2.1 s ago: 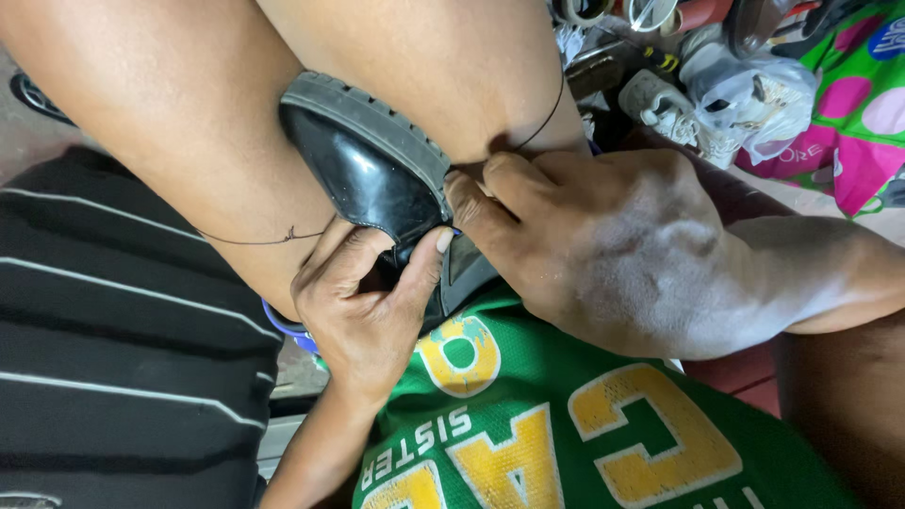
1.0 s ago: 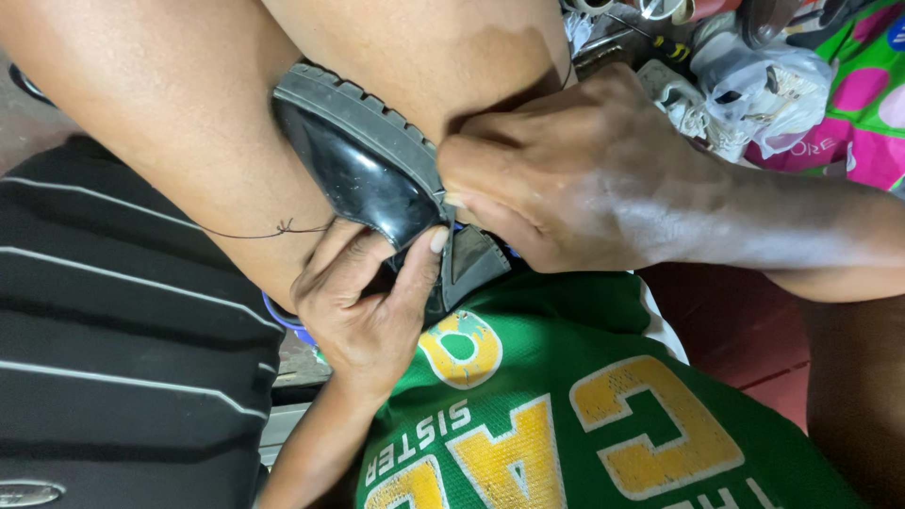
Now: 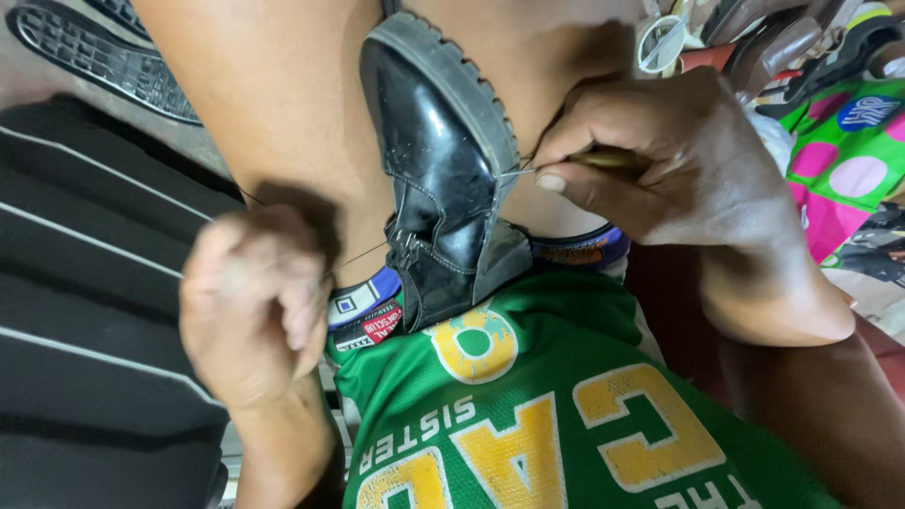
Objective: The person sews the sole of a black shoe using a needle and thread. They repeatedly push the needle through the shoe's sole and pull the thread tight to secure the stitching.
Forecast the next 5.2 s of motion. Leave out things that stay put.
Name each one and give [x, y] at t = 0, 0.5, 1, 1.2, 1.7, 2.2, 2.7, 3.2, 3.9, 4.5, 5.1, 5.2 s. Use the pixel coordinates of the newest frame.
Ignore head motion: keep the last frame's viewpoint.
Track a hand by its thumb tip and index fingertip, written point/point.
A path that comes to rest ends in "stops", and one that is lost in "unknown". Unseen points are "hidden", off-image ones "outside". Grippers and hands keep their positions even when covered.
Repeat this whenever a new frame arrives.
black leather shoe: [441, 177] [435, 185] [437, 174] [426, 175] [437, 167] [440, 176] [442, 117] [433, 121] [421, 97] [441, 183] [435, 168] [440, 169]
sewing awl needle: [566, 164] [513, 183] [520, 177] [522, 173] [525, 165] [530, 194] [536, 224] [676, 177] [672, 176] [667, 175] [538, 171] [564, 178]
black thread: [353, 257] [286, 207] [290, 193] [274, 199] [279, 194] [540, 157] [539, 148] [577, 192] [545, 233] [541, 169] [329, 188] [516, 158]
left hand: [266, 255]/[291, 256] [420, 214]/[432, 200] [430, 206]/[425, 220] [420, 209]/[416, 227] [428, 207]/[423, 225] [399, 211]/[371, 191] [495, 170]/[483, 169] [516, 202]/[536, 109] [573, 264]/[499, 62] [385, 208]/[352, 192] [296, 192]/[247, 207] [413, 206]/[359, 175]
right hand: [550, 171]/[555, 168] [534, 206]/[558, 181] [541, 172]/[531, 169] [536, 195]/[545, 174] [515, 178]/[595, 158] [577, 164]/[663, 153] [541, 280]/[574, 192] [610, 222]/[616, 200] [624, 151]/[626, 119] [606, 217]/[598, 120] [499, 236]/[517, 75] [536, 241]/[549, 74]

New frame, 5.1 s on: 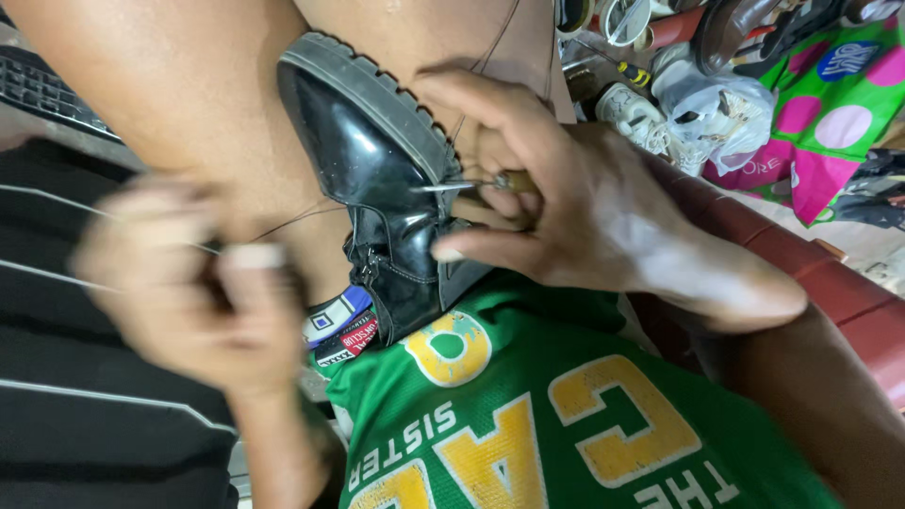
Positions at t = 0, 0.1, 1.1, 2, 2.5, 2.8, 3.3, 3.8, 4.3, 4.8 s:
sewing awl needle: [488, 182] [514, 186] [472, 187] [459, 181] [452, 178] [451, 178] [450, 178] [453, 173] [478, 174] [497, 157]
black thread: [297, 219] [473, 169] [480, 38] [496, 141] [280, 221] [280, 221] [280, 221] [280, 221] [551, 33] [342, 253]
left hand: [255, 232]/[210, 252] [372, 230]/[314, 207] [397, 222]/[365, 246] [433, 231]/[390, 247] [440, 228]/[403, 234] [443, 228]/[420, 201] [431, 227]/[414, 209] [438, 231]/[420, 204] [231, 254]/[256, 264] [334, 255]/[313, 254]
right hand: [460, 250]/[450, 92] [499, 250]/[481, 87] [407, 198]/[448, 204] [558, 120]/[533, 113] [521, 186]/[465, 161] [537, 222]/[483, 159] [535, 182]/[480, 156] [512, 162]/[483, 155] [480, 174]/[483, 166] [489, 170]/[494, 161]

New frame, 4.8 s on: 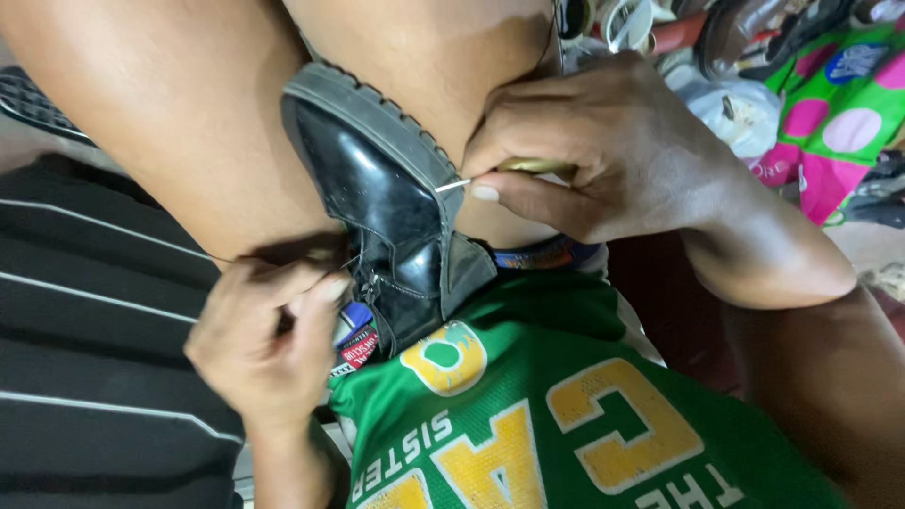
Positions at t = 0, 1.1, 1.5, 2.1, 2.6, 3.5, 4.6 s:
black leather shoe: [393, 209] [399, 198] [392, 203] [389, 218] [371, 142] [409, 182] [382, 213]
sewing awl needle: [492, 173] [471, 175] [464, 176] [485, 202] [503, 225] hidden [460, 192]
black thread: [339, 266] [246, 235] [236, 247] [485, 163] [481, 160] [493, 112] [281, 247]
left hand: [332, 267]/[310, 265] [384, 234]/[391, 248] [384, 234]/[387, 245] [329, 249]/[299, 236] [426, 183]/[402, 173] [517, 251]/[391, 96] [139, 260]/[132, 325]
right hand: [484, 185]/[489, 177] [504, 206]/[486, 175] [459, 205]/[535, 168] [547, 149]/[628, 116] [495, 268]/[504, 170] [564, 122]/[557, 121] [409, 237]/[404, 133]

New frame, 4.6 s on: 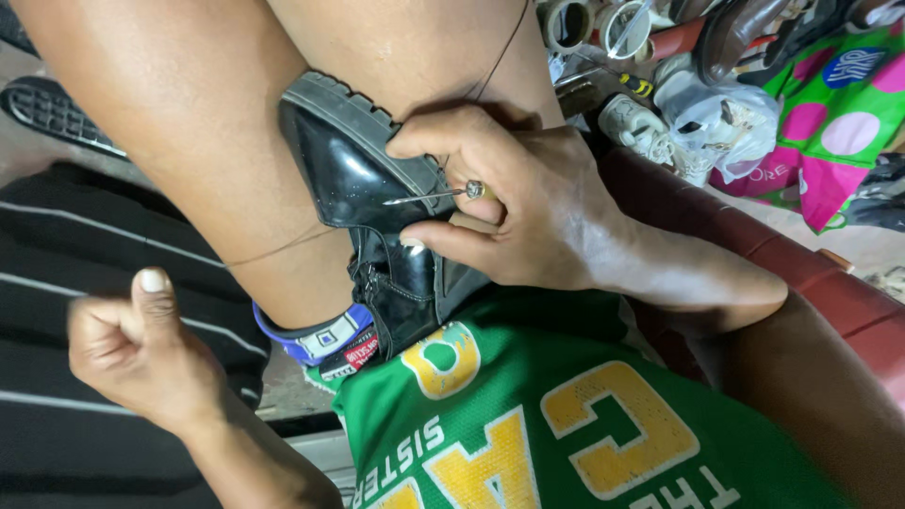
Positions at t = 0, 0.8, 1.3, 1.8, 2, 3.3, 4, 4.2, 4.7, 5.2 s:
black leather shoe: [382, 212] [394, 199] [371, 181] [389, 200] [397, 198] [400, 201] [391, 209] [393, 207] [399, 204] [399, 203]
sewing awl needle: [460, 191] [490, 178] [445, 205] outside hidden hidden [436, 177] [451, 173] [448, 174] [443, 177]
black thread: [283, 247] [246, 220] [493, 82] [482, 150] [272, 233] [272, 233] [237, 255] [225, 246] [245, 250] [250, 246]
left hand: [141, 260]/[134, 325] [329, 249]/[315, 282] [398, 241]/[380, 259] [429, 255]/[392, 262] [429, 244]/[407, 255] [434, 247]/[420, 222] [230, 259]/[188, 248] [346, 251]/[315, 233] [335, 246]/[364, 229] [386, 225]/[397, 210]
right hand: [410, 236]/[404, 132] [480, 200]/[507, 179] [384, 204]/[436, 210] [615, 39]/[585, 49] [516, 172]/[477, 158] [524, 178]/[476, 168] [468, 170]/[472, 166] [467, 172]/[469, 165] [463, 191]/[467, 170] [478, 199]/[476, 172]

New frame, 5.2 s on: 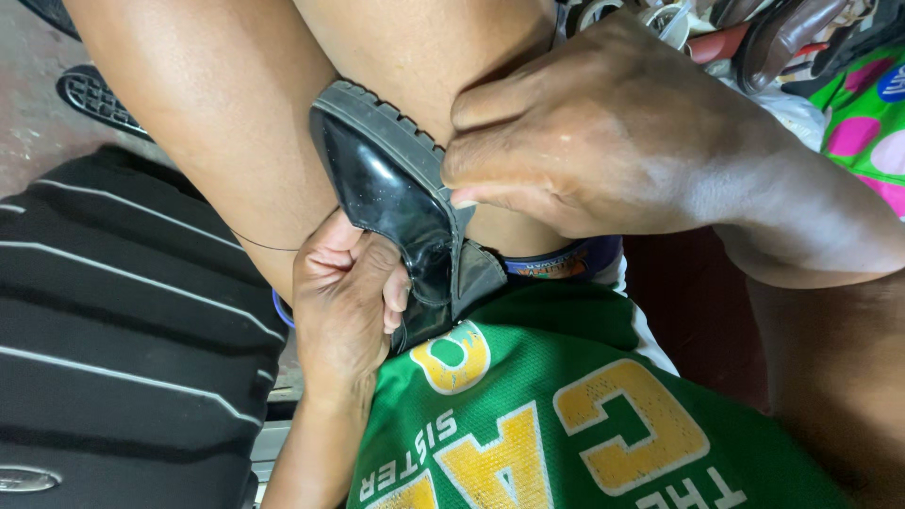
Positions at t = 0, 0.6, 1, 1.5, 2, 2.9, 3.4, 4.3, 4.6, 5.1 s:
black leather shoe: [407, 209] [405, 207] [401, 210] [360, 130] [426, 195] [366, 147] [407, 184] [398, 208] stops
sewing awl needle: [447, 187] [467, 168] [501, 161] [546, 152] [515, 182] [583, 191] [532, 188] [464, 185] [483, 179] [473, 179]
black thread: [266, 246] [264, 245] [486, 150] [488, 153] [475, 179] [488, 216] [473, 235] [304, 237] [307, 222] [339, 228]
left hand: [395, 229]/[406, 215] [395, 232]/[404, 228] [342, 268]/[350, 243] [462, 169]/[447, 162] [426, 238]/[398, 182] [452, 214]/[408, 120] [505, 227]/[368, 83] [198, 260]/[195, 324] [280, 249]/[243, 252] [326, 229]/[303, 294]
right hand: [479, 208]/[479, 182] [473, 188]/[526, 130] [551, 133]/[650, 92] [509, 195]/[601, 134] [496, 221]/[563, 157] [513, 228]/[517, 209] [508, 182]/[504, 154] [415, 232]/[406, 135] [458, 240]/[425, 104] [455, 216]/[459, 149]

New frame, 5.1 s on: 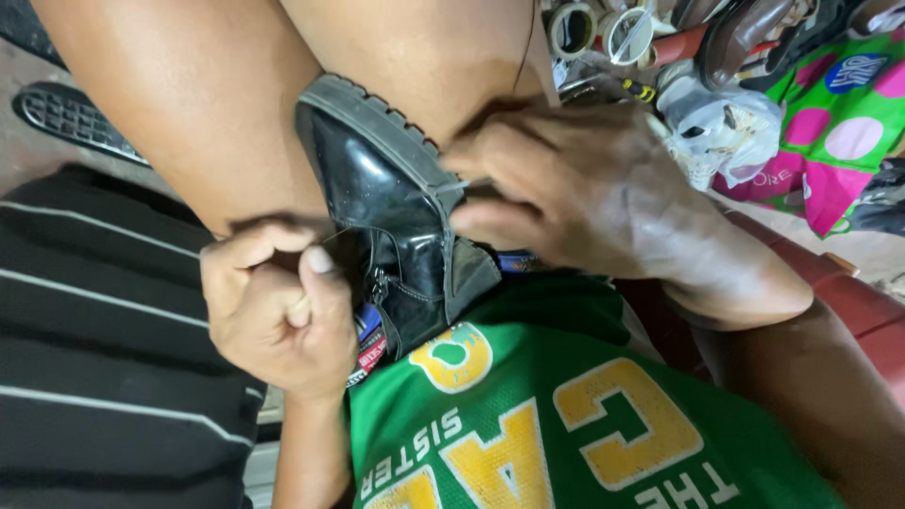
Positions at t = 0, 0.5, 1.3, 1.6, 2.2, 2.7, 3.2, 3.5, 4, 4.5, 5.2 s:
black leather shoe: [399, 212] [371, 187] [398, 202] [399, 202] [406, 201] [408, 207] [402, 206] [410, 209] [403, 224] [411, 219] [411, 208]
sewing awl needle: [474, 182] [447, 190] [522, 63] [439, 174] hidden hidden [438, 172] [465, 165] [486, 164] [485, 159] [485, 154]
black thread: [332, 236] [477, 67] [477, 126] [283, 238] [283, 238] [283, 238] [246, 248] [226, 261] [233, 251] [261, 253] [265, 236]
left hand: [323, 237]/[301, 305] [389, 229]/[369, 239] [426, 239]/[411, 254] [426, 243]/[418, 230] [434, 243]/[427, 209] [441, 256]/[429, 210] [231, 279]/[251, 285] [344, 254]/[308, 232] [308, 247]/[336, 250] [401, 237]/[410, 215] [401, 237]/[411, 217]
right hand: [456, 219]/[460, 152] [390, 215]/[435, 221] [539, 81]/[520, 71] [514, 184]/[464, 161] [498, 197]/[465, 160] [527, 195]/[467, 162] [478, 165]/[473, 159] [492, 158]/[487, 152] [470, 167]/[466, 163] [492, 200]/[479, 185] [475, 179]/[528, 115]

